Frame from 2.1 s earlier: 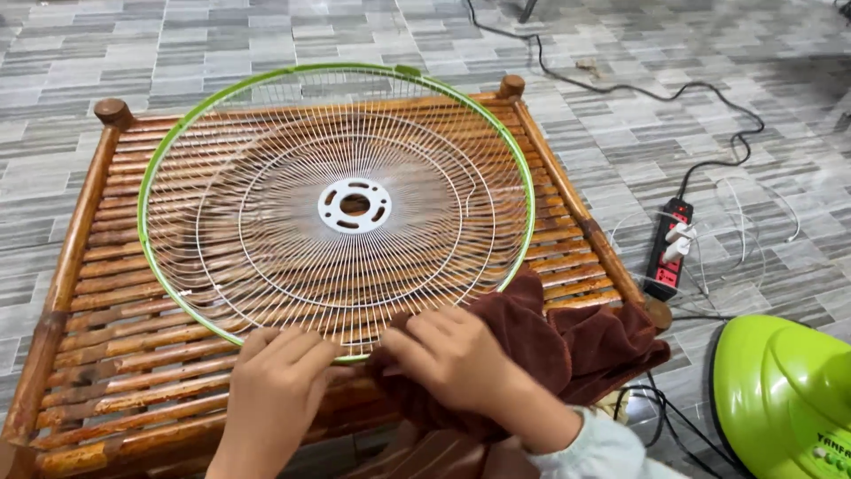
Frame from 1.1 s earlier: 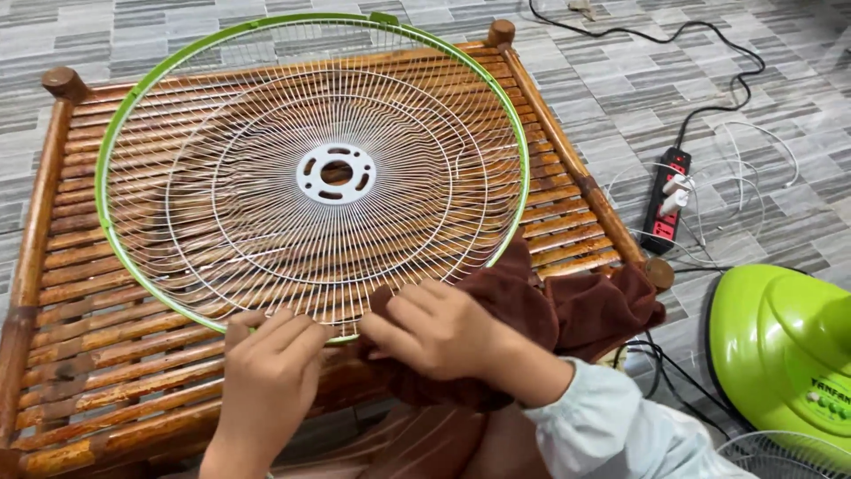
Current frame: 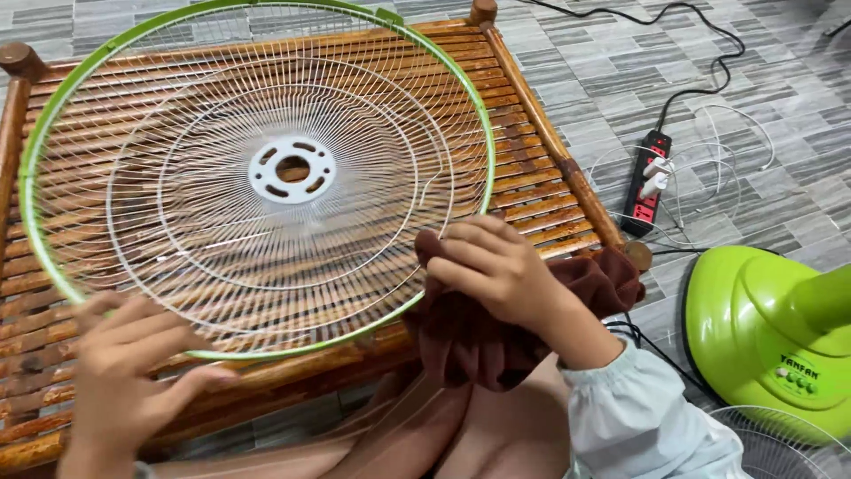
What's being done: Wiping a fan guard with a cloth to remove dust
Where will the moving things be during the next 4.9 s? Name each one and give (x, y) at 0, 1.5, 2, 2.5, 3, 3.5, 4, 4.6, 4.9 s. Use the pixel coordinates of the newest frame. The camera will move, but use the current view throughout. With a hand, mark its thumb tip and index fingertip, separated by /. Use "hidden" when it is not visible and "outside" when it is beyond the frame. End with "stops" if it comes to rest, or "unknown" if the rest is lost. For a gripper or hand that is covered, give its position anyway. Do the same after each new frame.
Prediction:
white wire fan guard with green rim: (291, 169) (214, 44) (277, 127) (296, 137) (313, 139) stops
dark brown cloth: (512, 319) (520, 279) (519, 278) (520, 278) (529, 236) (455, 186) (457, 156) stops
left hand: (242, 373)/(216, 356) outside (79, 309)/(124, 341) (156, 331)/(191, 322) (212, 333)/(226, 381) (213, 332)/(202, 368) (311, 291)/(292, 259) (302, 295)/(293, 263) (302, 296)/(294, 264)
right hand: (437, 276)/(429, 261) (539, 197)/(535, 183) (539, 195)/(535, 183) (541, 194)/(553, 179) (564, 140)/(589, 103) (379, 25)/(385, 26) (358, 218)/(350, 200) (348, 197)/(352, 178) (379, 256)/(384, 239)

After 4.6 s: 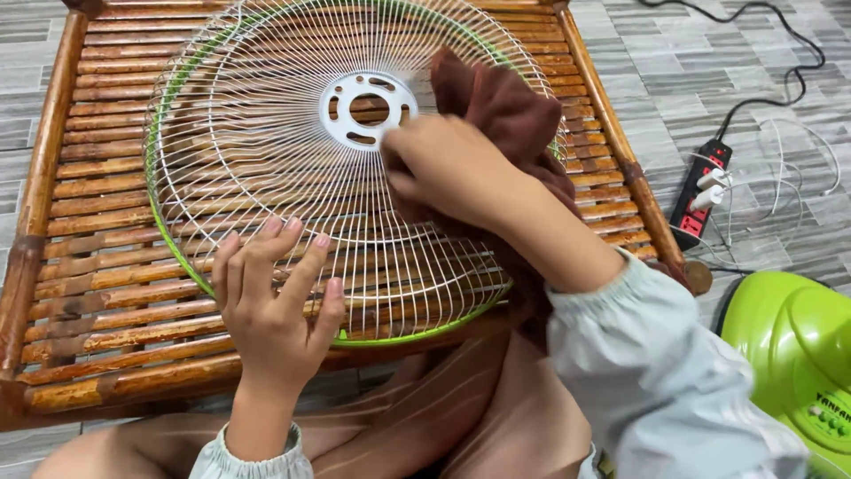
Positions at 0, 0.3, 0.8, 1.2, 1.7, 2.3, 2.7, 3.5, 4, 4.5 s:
dark brown cloth: (512, 146) (514, 153) (519, 142) (508, 123) (527, 131) (545, 234) (540, 226) (573, 248) (555, 232) (554, 150)
left hand: (334, 276)/(329, 241) (333, 276)/(330, 243) (332, 273)/(331, 240) (328, 274)/(328, 241) (331, 273)/(331, 242) (331, 273)/(330, 240) (321, 271)/(322, 241) (313, 268)/(315, 241) (311, 270)/(314, 244) (310, 276)/(315, 255)
right hand: (393, 178)/(400, 159) (418, 245)/(426, 229) (432, 225)/(443, 211) (384, 135)/(390, 112) (421, 158)/(433, 136) (446, 163)/(460, 153) (438, 164)/(440, 150) (506, 177)/(496, 172) (459, 154)/(451, 147) (414, 135)/(408, 120)

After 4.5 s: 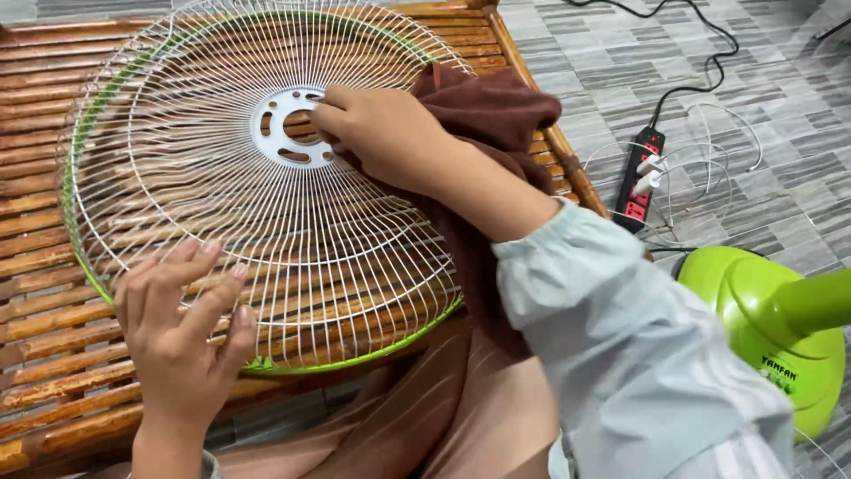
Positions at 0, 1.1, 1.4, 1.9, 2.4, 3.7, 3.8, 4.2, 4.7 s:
white wire fan guard with green rim: (298, 129) (311, 132) (316, 130) (312, 132) stops
dark brown cloth: (485, 146) (498, 156) (513, 256) (505, 246) (501, 235) (505, 274) (490, 263) (504, 282) (496, 282)
left hand: (246, 300)/(249, 277) (269, 298)/(269, 276) (270, 301)/(269, 275) (269, 305)/(266, 277) (268, 306)/(261, 284) (367, 331)/(335, 293) (367, 328)/(337, 294) (361, 330)/(334, 298) (356, 325)/(333, 297)
right hand: (345, 144)/(336, 129) (364, 145)/(357, 131) (448, 94)/(453, 91) (429, 81)/(431, 79) (400, 103)/(396, 92) (398, 215)/(397, 199) (370, 192)/(359, 173) (392, 234)/(391, 226) (376, 244)/(369, 230)

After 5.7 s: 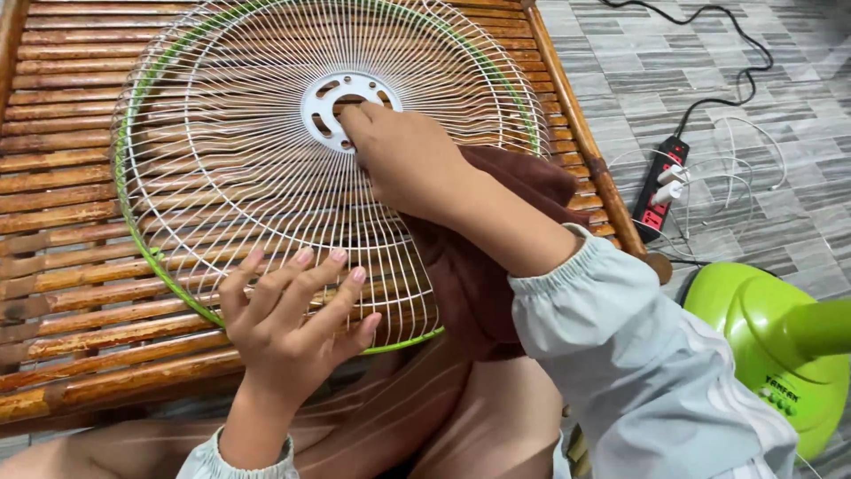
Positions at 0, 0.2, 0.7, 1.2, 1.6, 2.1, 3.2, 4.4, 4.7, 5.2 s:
white wire fan guard with green rim: (346, 114) (351, 110) (351, 111) (349, 110) (336, 111) (340, 101) (372, 114) (365, 110) (350, 106) (350, 107)
dark brown cloth: (479, 266) (494, 285) (498, 287) (493, 287) (462, 258) (482, 273) (514, 278) (496, 270) (523, 275) (523, 273)
left hand: (381, 299)/(360, 275) (381, 296)/(360, 272) (383, 299)/(360, 277) (378, 297)/(359, 272) (376, 293)/(359, 269) (381, 295)/(363, 269) (368, 299)/(366, 276) (361, 293)/(356, 271) stops
right hand: (368, 155)/(366, 137) (366, 231)/(359, 212) (350, 242)/(348, 222) (363, 209)/(370, 196) (361, 132)/(356, 108) (377, 154)/(383, 133) (436, 191)/(427, 174) (406, 151)/(408, 138) (449, 187)/(442, 181) (461, 179)/(457, 181)

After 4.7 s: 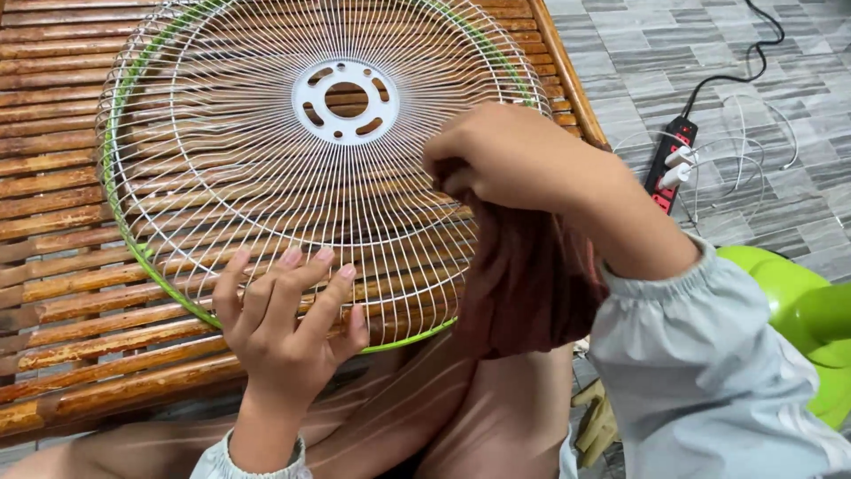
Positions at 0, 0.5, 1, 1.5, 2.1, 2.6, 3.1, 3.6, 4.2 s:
white wire fan guard with green rim: (346, 102) (346, 103) (346, 108) (344, 105) (350, 105) (346, 108) (348, 112) (358, 116) (358, 112)
dark brown cloth: (525, 273) (526, 270) (509, 261) (497, 251) (506, 250) (512, 257) (531, 265) (547, 267) (546, 269)
left hand: (356, 291)/(349, 269) (357, 292)/(349, 272) (358, 296)/(346, 280) (355, 301)/(343, 275) (348, 298)/(337, 274) (337, 303)/(330, 274) (330, 301)/(321, 276) (329, 305)/(324, 282) (319, 300)/(314, 274)
right hand: (449, 184)/(441, 177) (460, 176)/(457, 178) (441, 159)/(426, 149) (402, 134)/(400, 119) (410, 132)/(400, 118) (423, 139)/(417, 128) (487, 156)/(460, 166) (502, 166)/(475, 162) (505, 156)/(473, 152)

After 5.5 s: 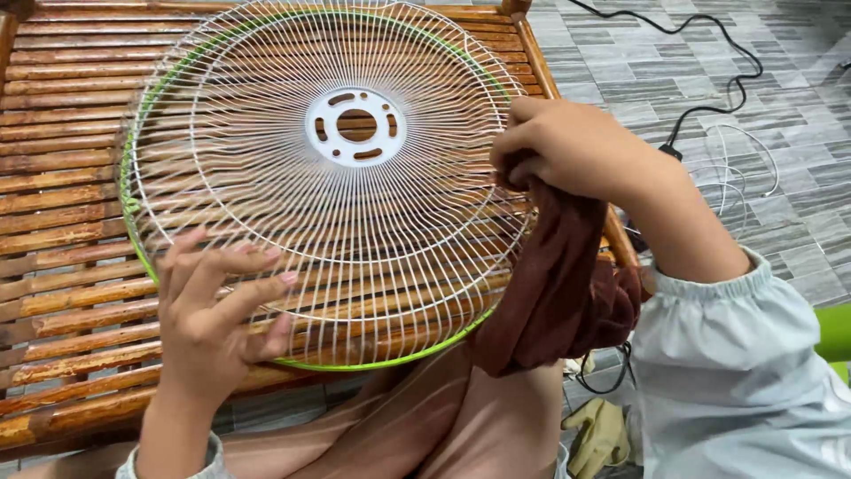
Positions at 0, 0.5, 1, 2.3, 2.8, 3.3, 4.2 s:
white wire fan guard with green rim: (355, 128) (348, 124) (351, 120) (343, 127) (338, 124) (346, 122) (356, 128)
dark brown cloth: (558, 279) (550, 296) (521, 315) (492, 285) (479, 270) (532, 294) (512, 269)
left hand: (302, 307)/(293, 279) (204, 281)/(218, 251) (359, 317)/(362, 287) (350, 310)/(355, 290) (342, 310)/(352, 292) (342, 308)/(354, 290) (338, 304)/(348, 291)
right hand: (515, 171)/(499, 168) (492, 216)/(470, 206) (407, 248)/(395, 229) (403, 190)/(394, 180) (382, 153)/(377, 141) (474, 201)/(454, 198) (434, 166)/(422, 161)

